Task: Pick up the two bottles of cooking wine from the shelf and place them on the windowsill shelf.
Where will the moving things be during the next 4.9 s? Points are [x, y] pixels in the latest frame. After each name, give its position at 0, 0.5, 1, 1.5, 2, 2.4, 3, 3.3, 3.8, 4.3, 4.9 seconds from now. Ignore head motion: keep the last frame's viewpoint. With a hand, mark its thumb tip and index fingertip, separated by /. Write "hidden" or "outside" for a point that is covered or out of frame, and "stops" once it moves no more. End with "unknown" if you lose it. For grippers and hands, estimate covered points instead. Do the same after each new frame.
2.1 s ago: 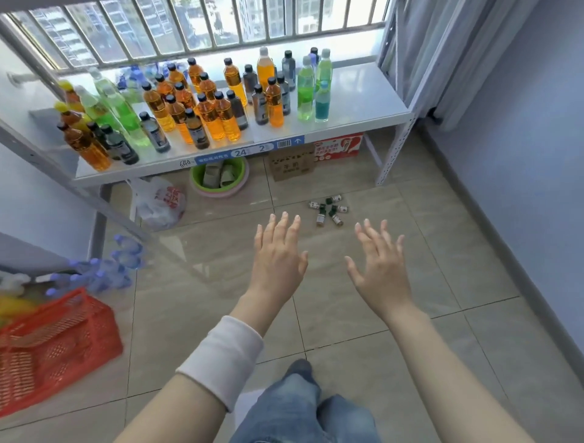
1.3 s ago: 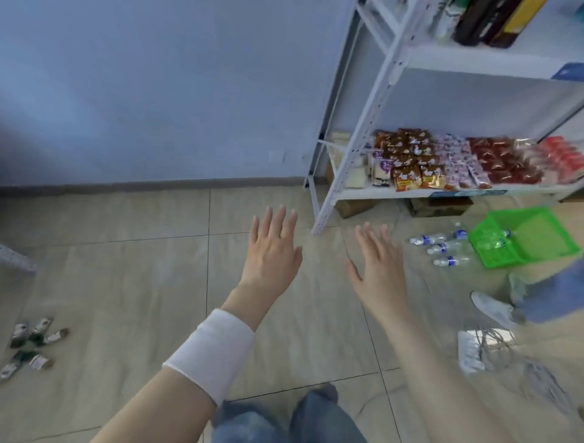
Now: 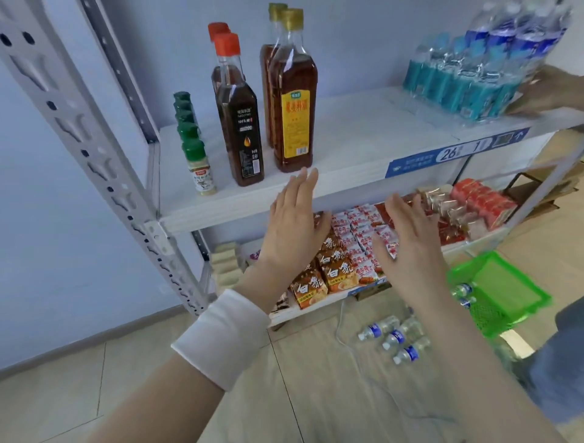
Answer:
cooking wine bottle with yellow label: [294, 102] [294, 102] [285, 100] [284, 97] [290, 96] [324, 102] [254, 256] outside outside hidden hidden
cooking wine bottle with yellow label: [269, 78] [269, 78] [269, 78] [259, 90] [274, 93] [322, 91] [243, 209] [74, 390] outside outside hidden
left hand: [328, 208]/[313, 166] [314, 139]/[268, 124] [306, 139]/[268, 128] [316, 124]/[264, 129] [317, 122]/[276, 126] [344, 135]/[311, 137] [286, 262]/[235, 290] outside outside unknown
right hand: [370, 233]/[383, 204] [362, 131]/[365, 103] [320, 106]/[323, 85] [281, 107]/[276, 88] [293, 109]/[292, 93] [349, 112]/[337, 95] [304, 214]/[249, 223] [109, 419]/[73, 407] outside unknown

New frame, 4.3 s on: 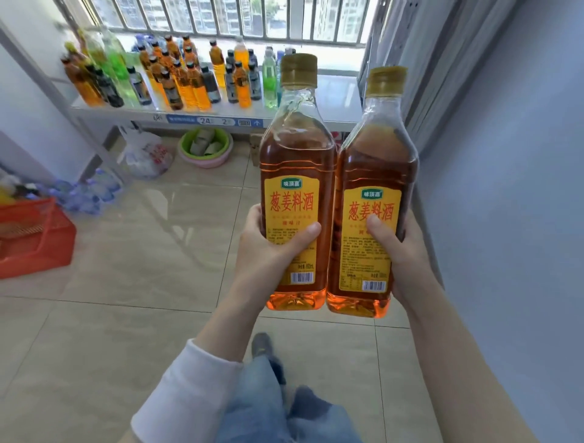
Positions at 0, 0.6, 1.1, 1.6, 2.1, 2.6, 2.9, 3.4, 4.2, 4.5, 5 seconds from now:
cooking wine bottle with yellow label: [297, 194] [291, 27] outside outside outside outside outside outside outside outside outside
cooking wine bottle with yellow label: [373, 204] [335, 17] outside outside outside outside outside outside outside stops
left hand: [319, 227]/[293, 204] [304, 38]/[291, 42] outside outside outside outside outside outside outside outside outside
right hand: [365, 221]/[363, 197] [327, 21]/[337, 42] outside outside outside outside outside outside outside outside outside

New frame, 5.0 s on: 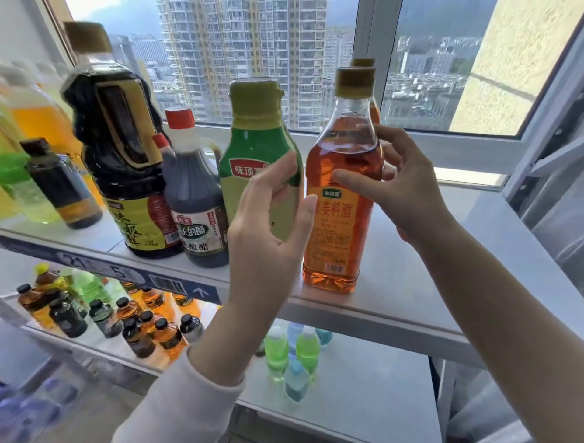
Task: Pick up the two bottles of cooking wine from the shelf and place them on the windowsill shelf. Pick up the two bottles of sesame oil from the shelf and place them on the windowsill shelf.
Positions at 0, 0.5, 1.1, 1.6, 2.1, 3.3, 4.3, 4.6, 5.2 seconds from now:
left hand: [310, 194]/[291, 156] [324, 144]/[302, 104] [352, 64]/[343, 32] [342, 71]/[344, 54] [343, 113]/[329, 64] outside unknown
right hand: [331, 176]/[358, 126] [398, 139]/[366, 131] [394, 148]/[352, 156] [388, 156]/[349, 152] [421, 186]/[405, 174] unknown

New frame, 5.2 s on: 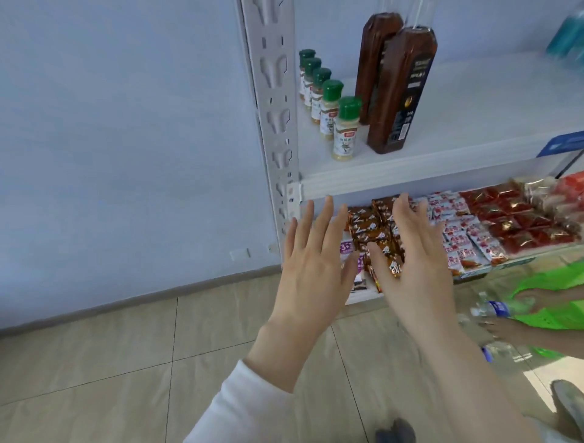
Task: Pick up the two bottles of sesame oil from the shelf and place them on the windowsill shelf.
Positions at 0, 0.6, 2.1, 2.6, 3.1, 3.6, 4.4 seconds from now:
sesame oil bottle with red cap: [402, 80] [402, 80] [405, 95] [352, 232] outside outside hidden
sesame oil bottle with red cap: [372, 59] [372, 59] [421, 58] [345, 192] outside outside outside
left hand: [351, 250]/[339, 206] [433, 116]/[395, 84] [438, 102]/[421, 99] [389, 215]/[343, 229] outside outside unknown
right hand: [369, 242]/[396, 199] [484, 113]/[486, 82] [456, 72]/[439, 67] [391, 193]/[352, 181] outside outside unknown

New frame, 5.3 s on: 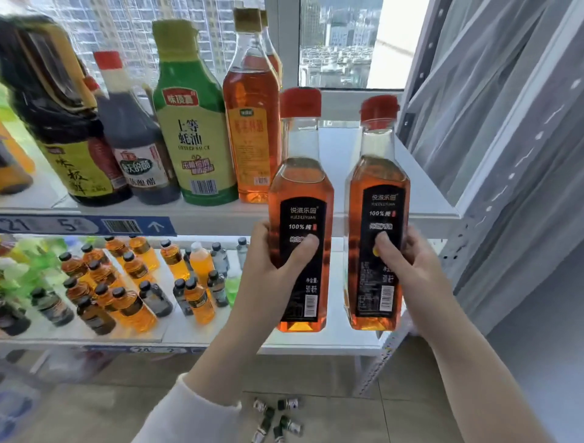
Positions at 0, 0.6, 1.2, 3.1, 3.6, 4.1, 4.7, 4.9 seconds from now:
sesame oil bottle with red cap: [300, 224] [324, 131] [314, 127] [303, 133] stops
sesame oil bottle with red cap: [377, 224] [357, 101] [317, 98] [315, 74] [315, 74] [315, 74] hidden hidden
left hand: [320, 237]/[300, 225] [339, 147]/[322, 140] [344, 135]/[307, 137] [290, 133]/[288, 112] unknown
right hand: [378, 242]/[370, 224] [353, 122]/[350, 117] [310, 126]/[318, 108] [363, 132]/[339, 127] [332, 110]/[304, 115] [334, 110]/[314, 114] [355, 231]/[379, 209] [404, 317]/[436, 288]

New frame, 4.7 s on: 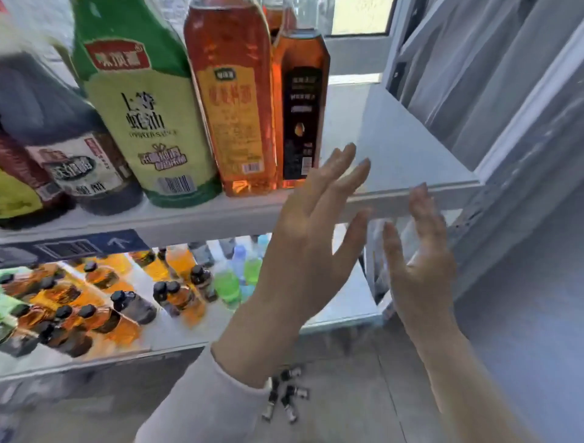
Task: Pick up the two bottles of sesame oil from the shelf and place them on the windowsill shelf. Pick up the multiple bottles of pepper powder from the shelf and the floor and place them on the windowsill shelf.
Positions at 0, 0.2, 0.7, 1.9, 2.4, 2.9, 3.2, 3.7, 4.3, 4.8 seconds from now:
left hand: [359, 202]/[358, 162] [438, 303]/[429, 254] outside unknown
right hand: [386, 220]/[406, 186] [463, 321]/[488, 276] outside unknown

